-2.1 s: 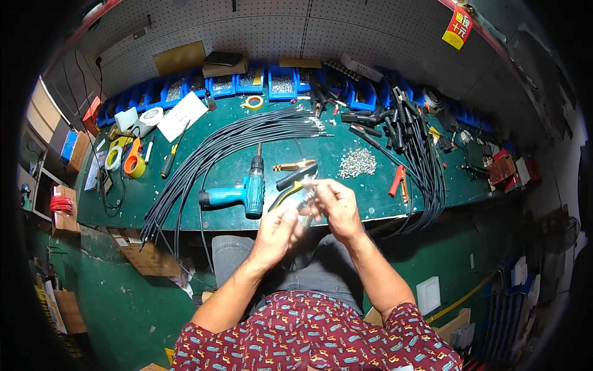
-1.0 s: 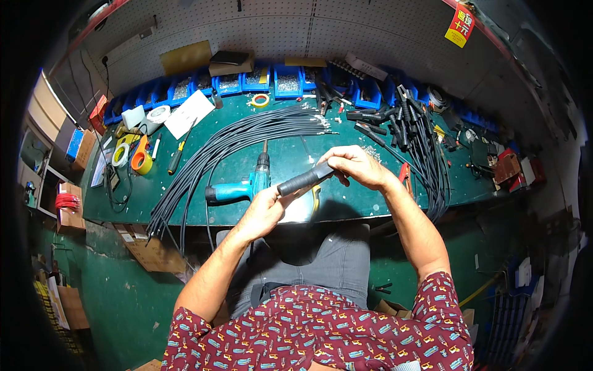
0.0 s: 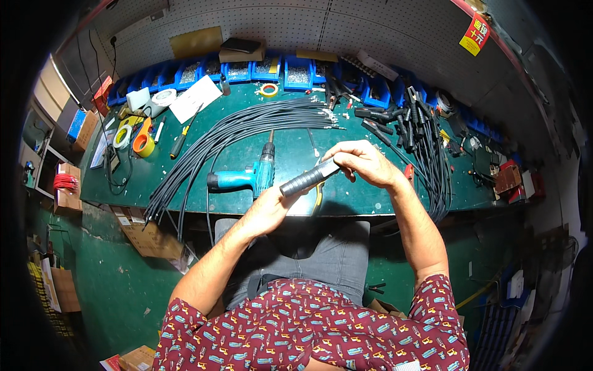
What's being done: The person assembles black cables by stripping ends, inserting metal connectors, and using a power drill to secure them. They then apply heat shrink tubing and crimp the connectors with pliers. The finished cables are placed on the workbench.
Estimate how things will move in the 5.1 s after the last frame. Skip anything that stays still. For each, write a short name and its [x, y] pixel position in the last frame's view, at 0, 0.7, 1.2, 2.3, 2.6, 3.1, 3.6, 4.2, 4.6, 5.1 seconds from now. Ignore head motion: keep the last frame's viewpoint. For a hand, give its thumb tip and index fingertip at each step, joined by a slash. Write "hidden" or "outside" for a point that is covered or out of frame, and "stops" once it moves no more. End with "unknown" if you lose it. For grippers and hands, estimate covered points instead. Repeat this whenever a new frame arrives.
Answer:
black and copper battery clamp: [311, 178] [312, 178] [298, 173] [306, 179] [305, 177] [303, 177] [300, 176] [303, 177] stops
left hand: [300, 194]/[308, 186] [305, 192]/[308, 197] [295, 195]/[301, 197] [309, 205]/[312, 188] [307, 194]/[312, 197] [306, 196]/[309, 204] [304, 196]/[307, 200] [307, 199]/[311, 205] [306, 200]/[311, 206] [312, 200]/[314, 201]
right hand: [336, 158]/[326, 163] [337, 147]/[324, 148] [351, 171]/[354, 170] [316, 189]/[311, 188] [317, 191]/[313, 189] [317, 192]/[312, 188] [316, 191]/[313, 187] [319, 187]/[306, 186] [317, 192]/[313, 191] [325, 192]/[317, 193]

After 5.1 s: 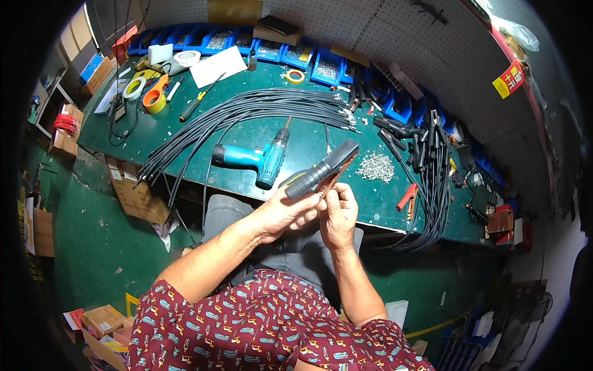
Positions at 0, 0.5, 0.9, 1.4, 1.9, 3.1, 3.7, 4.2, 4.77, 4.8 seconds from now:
black and copper battery clamp: [322, 172] [322, 171] [318, 177] [315, 175] [310, 180] [301, 175] [305, 172] [323, 175] [337, 178] [336, 177]
left hand: [321, 197]/[322, 198] [318, 195]/[324, 206] [315, 200]/[317, 207] [315, 199]/[318, 204] [313, 202]/[316, 196] [303, 196]/[304, 193] [307, 190]/[308, 185] [312, 190]/[313, 182] [315, 194]/[314, 179] [315, 194]/[313, 178]
right hand: [336, 192]/[326, 191] [334, 193]/[326, 189] [333, 188]/[317, 190] [330, 191]/[322, 192] [327, 191]/[316, 195] [392, 167]/[393, 166] [377, 154]/[378, 154] [315, 190]/[315, 182] [322, 188]/[319, 183] [323, 188]/[317, 182]

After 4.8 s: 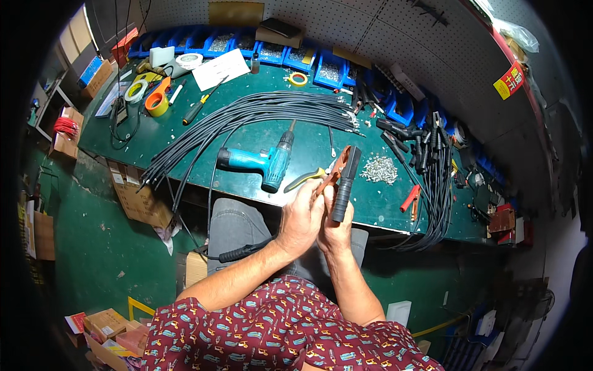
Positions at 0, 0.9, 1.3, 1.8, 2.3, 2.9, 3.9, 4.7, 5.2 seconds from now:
black and copper battery clamp: [343, 180] [374, 167] [375, 177] [375, 183] [365, 183] [364, 187] [389, 196] [386, 188] [382, 185]
teal cordless drill: [264, 160] [270, 160] [249, 195] [258, 195] [257, 198] [259, 201] [251, 166] [256, 169] [256, 169]
yellow and black pliers: [315, 175] [315, 175] [315, 175] [315, 175] [315, 175] [315, 175] [315, 175] [310, 173] [298, 196]
black cable with ring terminal: [209, 257] [305, 236] [311, 245] [315, 251] [314, 252] [314, 252] [314, 240] [319, 232] [318, 239]
black clamp handle sleeve: [241, 251] [262, 250] [273, 255] [278, 259] [279, 260] [279, 260] [268, 256] [281, 252] hidden
left hand: [322, 197]/[320, 181] [256, 168]/[267, 142] [258, 217]/[260, 208] [261, 213]/[266, 221] [258, 216]/[260, 225] [257, 219]/[259, 228] [234, 178]/[242, 152] [308, 192]/[302, 177] [298, 228]/[302, 220]
right hand: [330, 191]/[324, 185] [365, 181]/[353, 169] [368, 193]/[352, 180] [366, 200]/[347, 187] [359, 201]/[339, 192] [360, 204]/[342, 190] [379, 199]/[375, 186] [384, 185]/[376, 187] [381, 180]/[369, 182]

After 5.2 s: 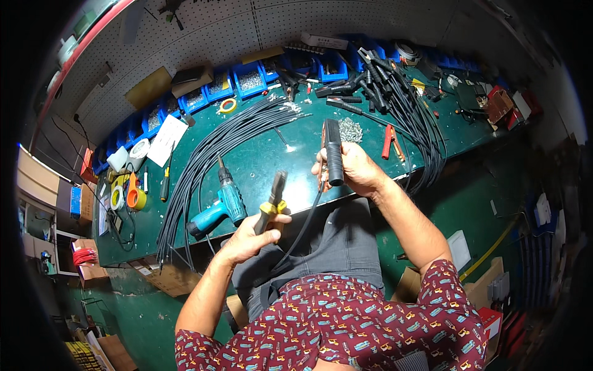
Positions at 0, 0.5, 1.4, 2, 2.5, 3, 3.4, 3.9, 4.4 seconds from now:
black and copper battery clamp: [331, 154] [321, 161] [308, 170] [314, 169] [305, 174] [302, 167] [298, 169] [300, 187] [301, 169]
yellow and black pliers: [273, 206] [275, 218] [279, 222] [281, 227] [280, 229] [277, 229] [275, 227] [284, 242] [276, 223]
black cable with ring terminal: [300, 236] [303, 243] [306, 249] [303, 248] [307, 250] [299, 250] [298, 252] [311, 256] [298, 248]
left hand: [281, 235]/[285, 225] [276, 246]/[290, 219] [268, 247]/[277, 238] [273, 255]/[291, 234] [266, 252]/[274, 245] [264, 257]/[281, 231] [266, 256]/[276, 228] [271, 266]/[279, 260] [269, 251]/[276, 226]
right hand: [325, 151]/[319, 159] [312, 161]/[311, 168] [303, 175]/[300, 179] [305, 170]/[302, 177] [298, 175]/[298, 180] [305, 167]/[302, 174] [302, 169]/[307, 171] [300, 184]/[297, 192] [304, 173]/[307, 172]

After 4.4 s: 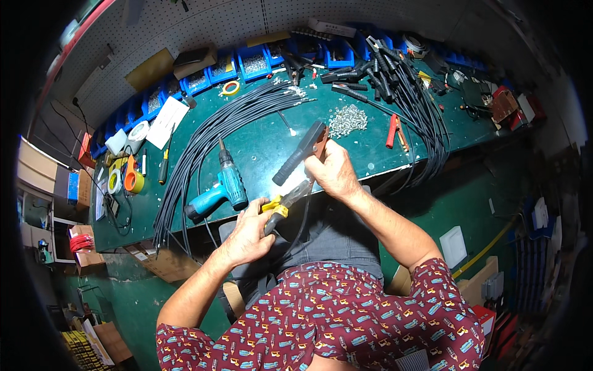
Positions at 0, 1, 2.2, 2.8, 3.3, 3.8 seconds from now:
black and copper battery clamp: [305, 153] [318, 154] [327, 190] [337, 198] [331, 204] [332, 221]
yellow and black pliers: [277, 208] [284, 213] [271, 155] stops
black clamp handle sleeve: hidden hidden [291, 217] [312, 216] [314, 214] [315, 224]
left hand: [269, 236]/[277, 211] [279, 239]/[289, 232] [299, 228]/[293, 216] [307, 221]/[319, 229] [316, 223]/[318, 212] [312, 232]/[322, 234]
right hand: [309, 157]/[311, 156] [318, 150]/[313, 159] [323, 204]/[316, 169] [336, 161]/[323, 157] [329, 165]/[315, 164] [319, 178]/[305, 193]

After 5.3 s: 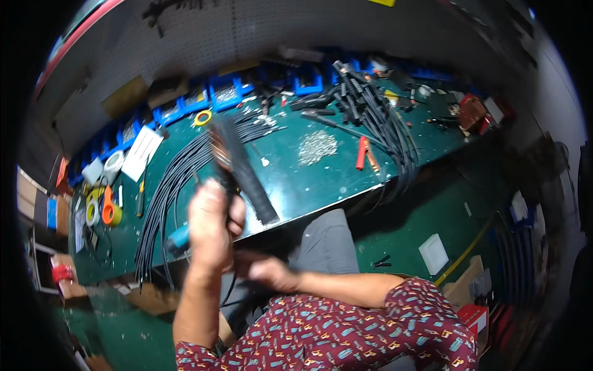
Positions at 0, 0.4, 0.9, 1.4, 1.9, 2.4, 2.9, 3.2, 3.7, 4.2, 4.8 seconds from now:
black and copper battery clamp: [233, 167] [112, 29] [329, 100] hidden hidden hidden hidden hidden hidden hidden hidden
black cable with ring terminal: [232, 283] [241, 121] [417, 180] [405, 149] hidden hidden hidden hidden hidden hidden hidden
black clamp handle sleeve: [225, 190] [121, 59] hidden hidden hidden hidden hidden hidden hidden hidden hidden
black cable with ring terminal: hidden hidden hidden hidden hidden [167, 187] [166, 176] [242, 262] [234, 263] [273, 254] [172, 279]
black battery clamp: hidden hidden hidden [322, 113] [322, 113] [322, 113] [322, 113] [322, 113] [322, 113] [320, 114] [325, 132]
left hand: [211, 180]/[232, 197] [98, 42]/[126, 25] [335, 107]/[339, 116] [327, 226]/[327, 220] [185, 204]/[181, 197] [176, 190]/[171, 190] [167, 183]/[166, 180] [230, 281]/[222, 282] [231, 197]/[241, 198] [266, 218]/[272, 222] [145, 219]/[160, 217]
right hand: [250, 273]/[228, 261] [277, 226]/[271, 236] [447, 199]/[444, 199] [414, 165]/[416, 161] [362, 175]/[362, 168] [308, 209]/[305, 205] [240, 213]/[236, 209] [280, 168]/[268, 172] [248, 235]/[251, 238] [325, 122]/[326, 114] [329, 131]/[328, 126]

